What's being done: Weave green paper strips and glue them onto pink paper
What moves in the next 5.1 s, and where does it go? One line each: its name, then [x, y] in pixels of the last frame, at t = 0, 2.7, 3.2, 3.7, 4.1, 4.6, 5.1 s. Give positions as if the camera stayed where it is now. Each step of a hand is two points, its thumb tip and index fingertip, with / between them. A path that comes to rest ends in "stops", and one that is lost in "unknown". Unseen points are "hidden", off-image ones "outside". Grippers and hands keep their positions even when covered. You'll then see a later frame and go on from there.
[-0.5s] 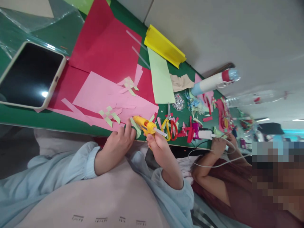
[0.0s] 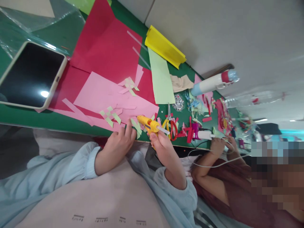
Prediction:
yellow hot glue gun: [151, 125] [151, 123] [152, 122] [154, 122] [155, 123] stops
right hand: [150, 131]/[144, 130] [151, 129]/[145, 130] [152, 128]/[147, 129] [153, 127]/[148, 127] [155, 128]/[151, 134] [159, 127]/[154, 131] [156, 133]/[152, 132]

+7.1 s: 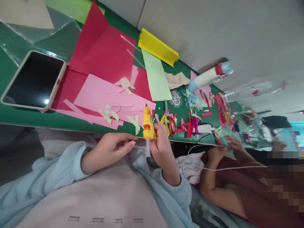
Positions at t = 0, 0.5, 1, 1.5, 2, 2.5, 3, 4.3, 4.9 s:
yellow hot glue gun: [149, 125] [145, 126] [146, 123] [147, 121] [145, 120] [148, 118] [151, 117] stops
left hand: [134, 142]/[136, 141] [128, 131]/[130, 123] stops
right hand: [150, 135]/[149, 128] [146, 133]/[143, 134] unknown

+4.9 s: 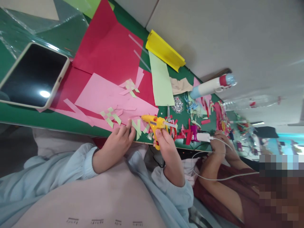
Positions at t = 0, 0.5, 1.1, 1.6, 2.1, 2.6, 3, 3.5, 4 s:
yellow hot glue gun: [156, 124] [150, 125] [157, 123] [152, 125] [154, 123] [150, 125] [152, 124] [156, 124] [165, 128]
right hand: [155, 129]/[151, 133] [152, 130]/[148, 133] [159, 128]/[153, 132] [154, 130]/[148, 134] [154, 129]/[148, 130] [152, 131]/[147, 134] [152, 130]/[147, 134] [157, 128]/[151, 132] [171, 131]/[159, 135]

